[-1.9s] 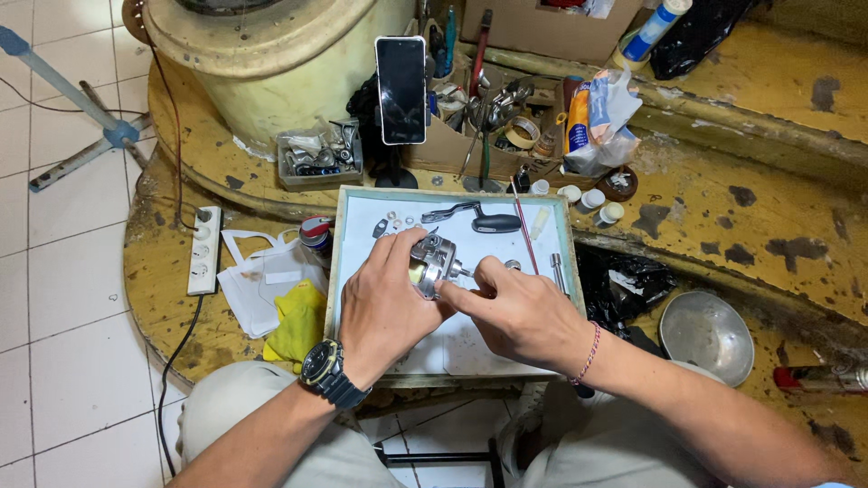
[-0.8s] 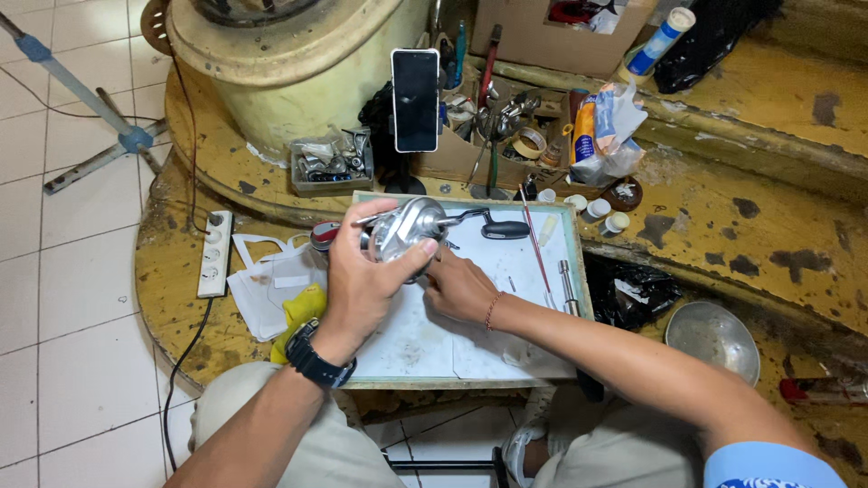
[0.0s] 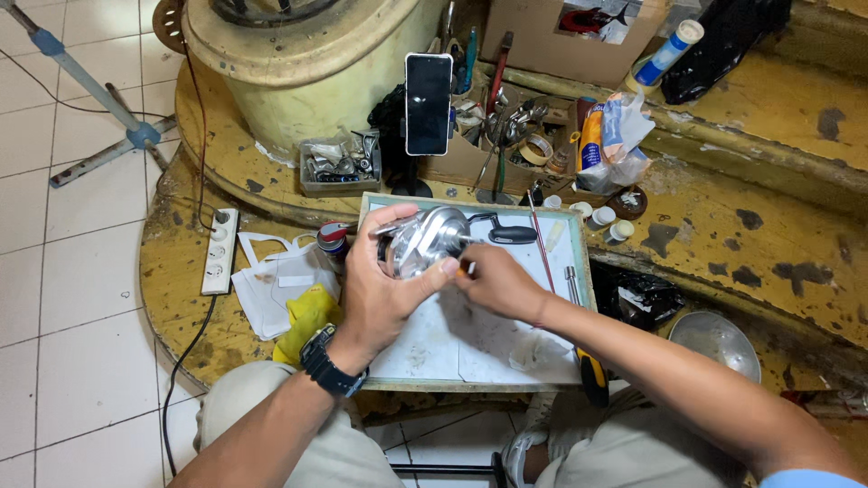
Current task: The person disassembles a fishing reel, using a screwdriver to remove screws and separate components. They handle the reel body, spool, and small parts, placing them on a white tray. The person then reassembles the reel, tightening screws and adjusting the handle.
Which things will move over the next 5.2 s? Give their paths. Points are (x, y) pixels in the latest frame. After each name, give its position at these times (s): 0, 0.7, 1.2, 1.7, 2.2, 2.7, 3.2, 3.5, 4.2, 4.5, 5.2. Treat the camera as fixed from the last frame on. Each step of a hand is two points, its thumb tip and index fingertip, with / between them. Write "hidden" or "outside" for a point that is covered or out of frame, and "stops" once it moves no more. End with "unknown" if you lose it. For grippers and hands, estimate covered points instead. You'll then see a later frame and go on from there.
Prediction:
silver fishing reel body: (425, 243) (448, 256) (448, 256) (456, 262) stops
small orange-handled screwdriver: (462, 271) (508, 285) (503, 288) (511, 294) (510, 288) (501, 285) stops
left hand: (455, 265)/(409, 207) (484, 288)/(435, 219) (474, 287)/(436, 221) (479, 291)/(452, 227) (492, 295)/(451, 228) (480, 293)/(448, 229) stops
right hand: (453, 277)/(459, 275) (506, 294)/(500, 274) (503, 296)/(495, 279) (501, 294)/(497, 307) (493, 297)/(497, 275) (503, 281)/(501, 282) (499, 282)/(503, 279) (509, 279)/(508, 296) (503, 286)/(500, 276) (506, 284)/(496, 290) (505, 286)/(499, 280)

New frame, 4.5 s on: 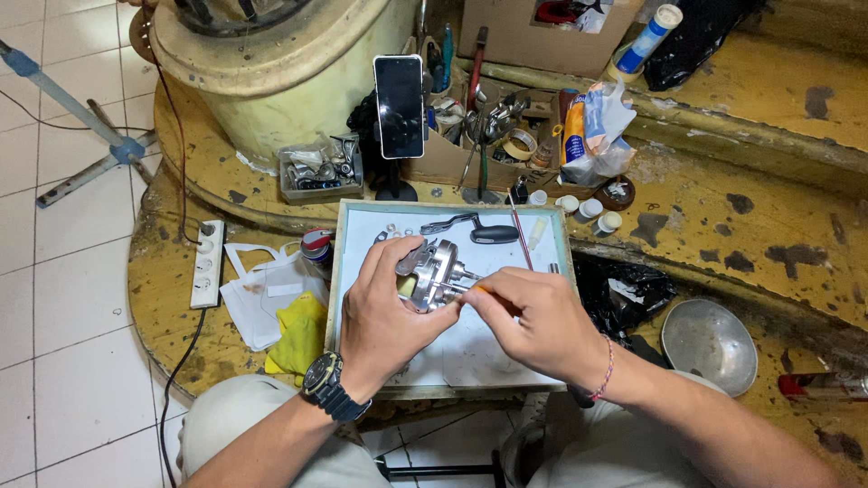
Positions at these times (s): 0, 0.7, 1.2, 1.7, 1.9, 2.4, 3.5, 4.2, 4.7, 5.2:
right hand: (476, 292)/(468, 299) (475, 295)/(468, 290) (475, 293)/(466, 291) (474, 300)/(462, 296) (476, 290)/(454, 284) (475, 304)/(453, 291) (482, 300)/(450, 292) (480, 308)/(451, 291) (478, 304)/(456, 282) (477, 313)/(447, 290)

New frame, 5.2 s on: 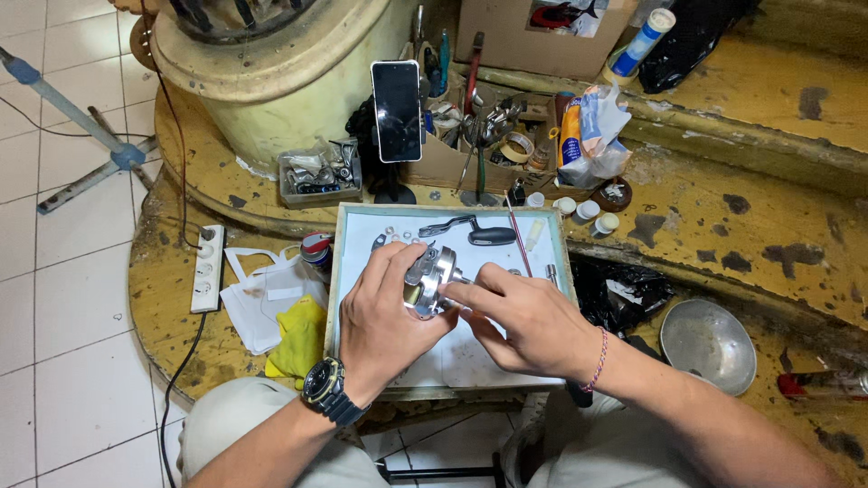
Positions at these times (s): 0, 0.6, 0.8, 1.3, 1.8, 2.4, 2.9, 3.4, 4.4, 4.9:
silver fishing reel body: (430, 281) (431, 283) (431, 282) (429, 285) (442, 298) (436, 301) (387, 262) (376, 268) (434, 296) (433, 291)
small orange-handled screwdriver: (468, 309) (481, 313) (484, 313) (494, 305) (504, 294) (506, 289) (441, 294) hidden hidden hidden
left hand: (449, 303)/(424, 246) (456, 308)/(427, 249) (457, 309)/(426, 248) (456, 311)/(427, 248) (466, 327)/(443, 261) (453, 331)/(439, 263) (383, 257)/(385, 232) (375, 264)/(376, 226) (449, 337)/(424, 245) (442, 318)/(425, 249)
right hand: (473, 312)/(443, 290) (472, 312)/(441, 293) (473, 312)/(442, 291) (479, 308)/(452, 286) (498, 306)/(474, 275) (519, 304)/(487, 275) (439, 303)/(420, 288) (403, 301)/(415, 304) (492, 315)/(490, 303) (482, 319)/(491, 306)

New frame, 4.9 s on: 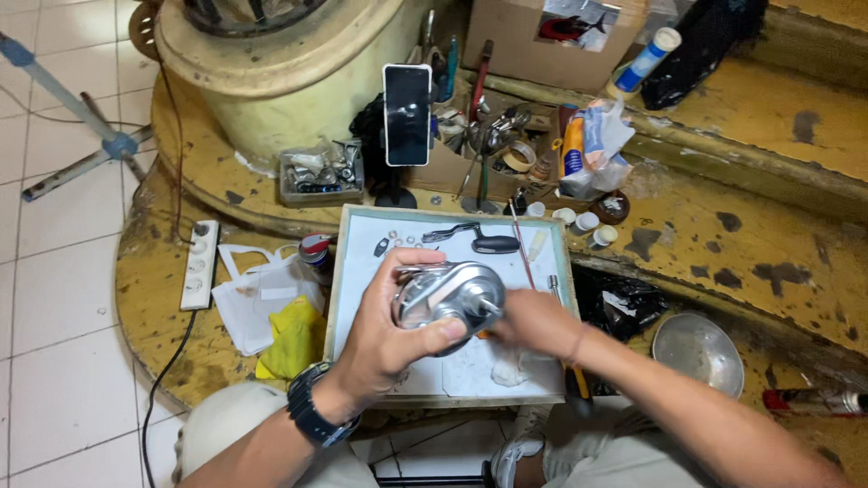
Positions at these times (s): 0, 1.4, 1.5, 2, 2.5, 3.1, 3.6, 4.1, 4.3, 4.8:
silver fishing reel body: (448, 301) (467, 338) stops
thin toothpick-like stick: hidden (514, 253) (492, 284) (470, 300) (471, 299) (469, 297) (469, 296) (467, 299) stops
left hand: (458, 330)/(438, 257) (473, 356)/(473, 278) (477, 361)/(480, 284) (483, 364)/(486, 297) (483, 364)/(487, 299) (484, 357)/(485, 296) stops
right hand: (485, 328)/(493, 315) (517, 265)/(523, 249) (502, 288)/(515, 272) (487, 309)/(496, 296) (486, 306)/(493, 296) (484, 304)/(492, 296) (487, 307)/(493, 299) (486, 314)/(491, 300) stops

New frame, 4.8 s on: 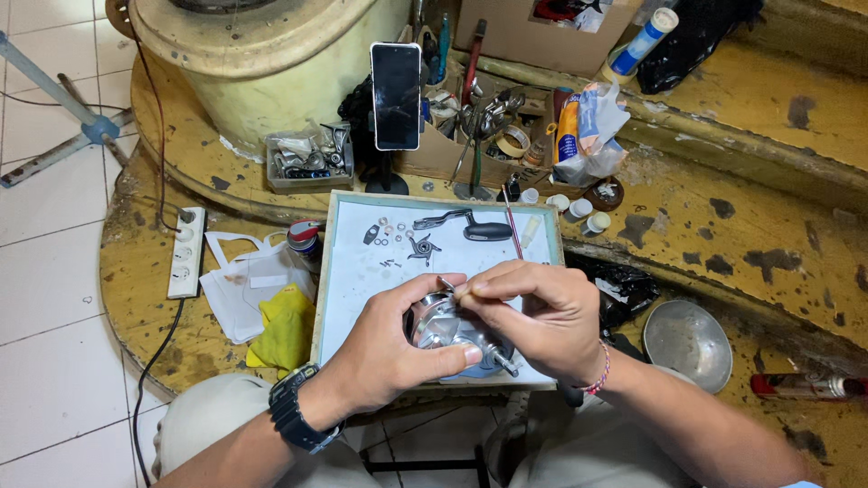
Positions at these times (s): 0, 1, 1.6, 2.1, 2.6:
silver fishing reel body: (456, 333) (455, 336) (442, 312) (428, 282) (417, 275)
thin toothpick-like stick: (452, 294) (445, 296) (559, 211) (559, 218) hidden
left hand: (475, 353)/(469, 287) (476, 354)/(475, 292) (447, 321)/(443, 260) (425, 276)/(422, 251) (413, 264)/(410, 249)
right hand: (471, 307)/(476, 293) (461, 310)/(466, 300) (560, 215)/(563, 217) (561, 228)/(560, 221) (556, 227)/(550, 232)

